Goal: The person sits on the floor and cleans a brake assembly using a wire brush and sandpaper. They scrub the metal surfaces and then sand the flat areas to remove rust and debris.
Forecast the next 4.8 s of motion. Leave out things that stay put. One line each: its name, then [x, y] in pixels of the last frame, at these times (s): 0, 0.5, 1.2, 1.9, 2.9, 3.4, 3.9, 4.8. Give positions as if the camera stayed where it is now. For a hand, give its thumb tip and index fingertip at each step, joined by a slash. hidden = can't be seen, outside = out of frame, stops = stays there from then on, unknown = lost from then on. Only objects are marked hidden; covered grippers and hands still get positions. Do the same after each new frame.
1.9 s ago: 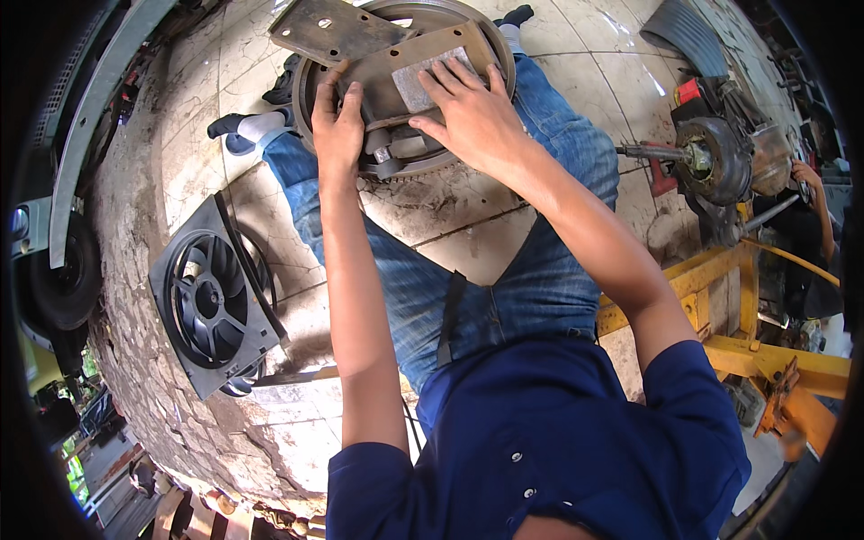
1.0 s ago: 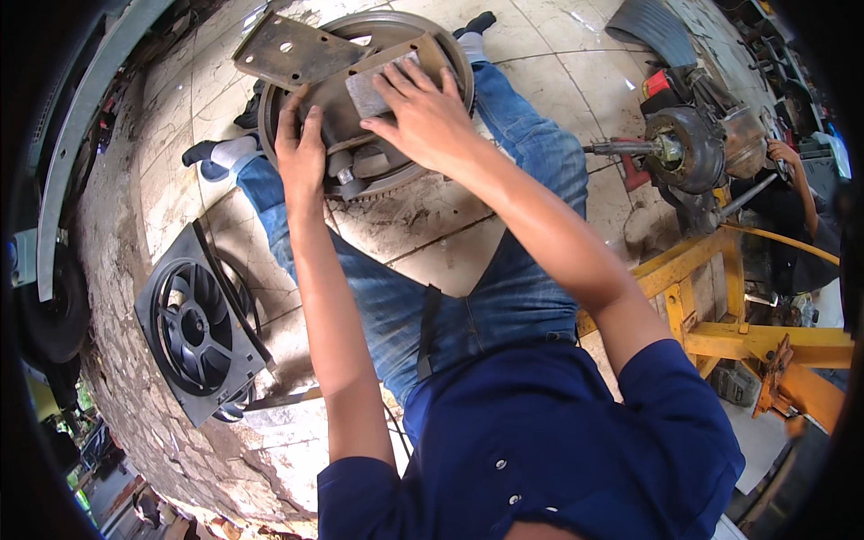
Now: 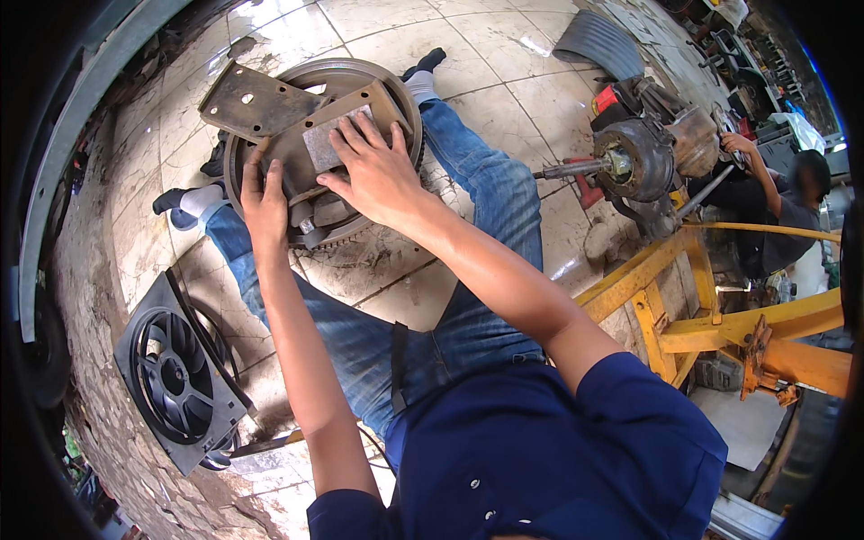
grey sandpaper piece: [340, 138] [338, 142] [339, 128] [347, 138] [348, 129] [348, 137] [347, 137] [360, 145]
left hand: [275, 159]/[265, 140] [272, 163]/[265, 143] [373, 178]/[362, 134] [389, 181]/[377, 145] [386, 164]/[368, 121] [395, 183]/[376, 141] [382, 179]/[372, 141] [336, 165]/[348, 146]
right hand: [323, 181]/[337, 133] [324, 183]/[336, 136] [373, 113]/[371, 89] [364, 81]/[362, 80] [372, 77]/[364, 75] [373, 75]/[363, 80] [369, 73]/[363, 80] [359, 92]/[359, 78]

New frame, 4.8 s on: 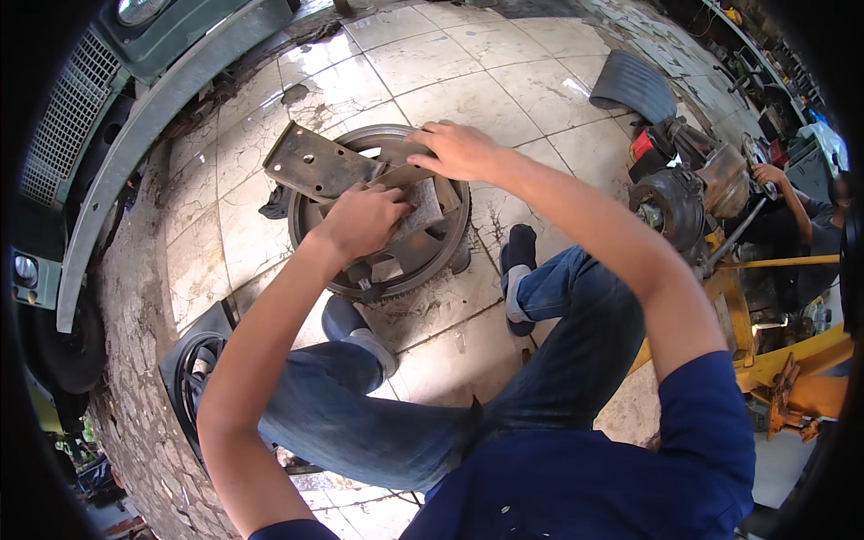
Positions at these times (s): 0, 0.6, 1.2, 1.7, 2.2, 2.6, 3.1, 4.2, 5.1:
grey sandpaper piece: [416, 207] [419, 207] [420, 208] [419, 203] [422, 199] [419, 168] [419, 195] [413, 201] [410, 202]
left hand: [394, 224]/[404, 206] [410, 234]/[410, 208] [401, 232]/[410, 219] [397, 220]/[407, 202] [399, 206]/[397, 199] [367, 188]/[366, 174] [370, 175]/[368, 173] [383, 182]/[375, 182] [386, 185]/[377, 183]
right hand: [413, 156]/[414, 142] [453, 194]/[429, 179] [458, 189]/[438, 175] [455, 204]/[436, 183] [434, 224]/[412, 185] [452, 195]/[409, 177] [436, 232]/[415, 206] [408, 237]/[407, 207] [408, 235]/[406, 209]

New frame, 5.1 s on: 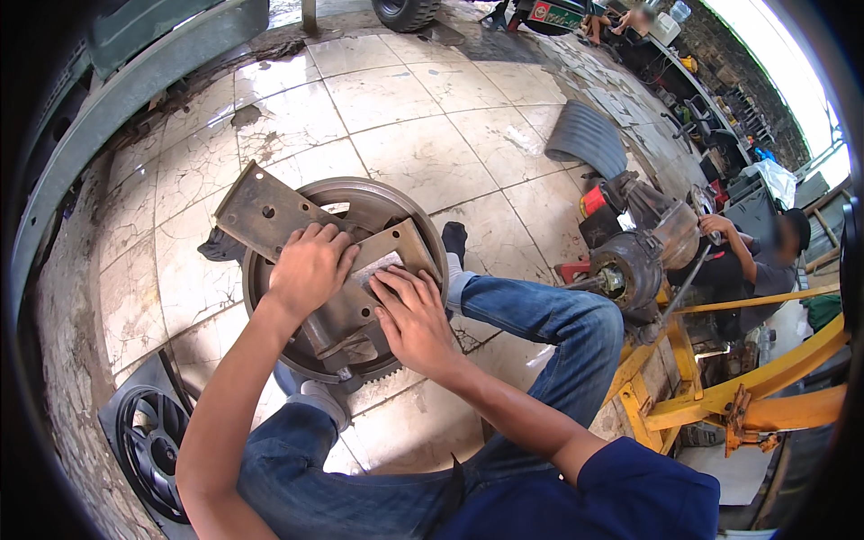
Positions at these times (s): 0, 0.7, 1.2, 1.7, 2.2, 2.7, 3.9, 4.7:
left hand: [354, 252]/[342, 248] [359, 258]/[341, 252] [354, 257]/[340, 251] [354, 257]/[341, 250] [357, 264]/[341, 248] [358, 262]/[342, 242] [354, 253]/[342, 245] [313, 255]/[331, 241]

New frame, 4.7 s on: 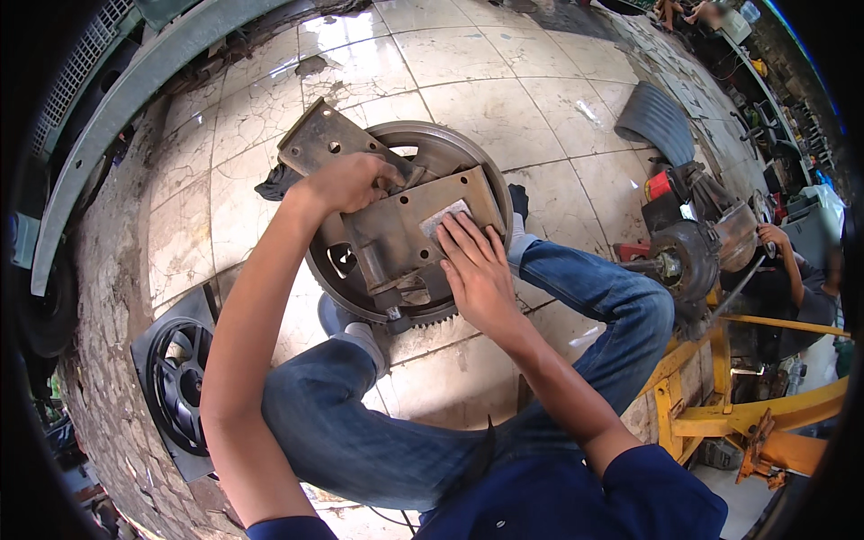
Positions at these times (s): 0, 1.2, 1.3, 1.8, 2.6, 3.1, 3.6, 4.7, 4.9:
grey sandpaper piece: [447, 221] [446, 219] [446, 220] [444, 223] [438, 227] [436, 224] [456, 201] [463, 203] [441, 213]
left hand: [377, 194]/[397, 182] [425, 189]/[424, 182] stops

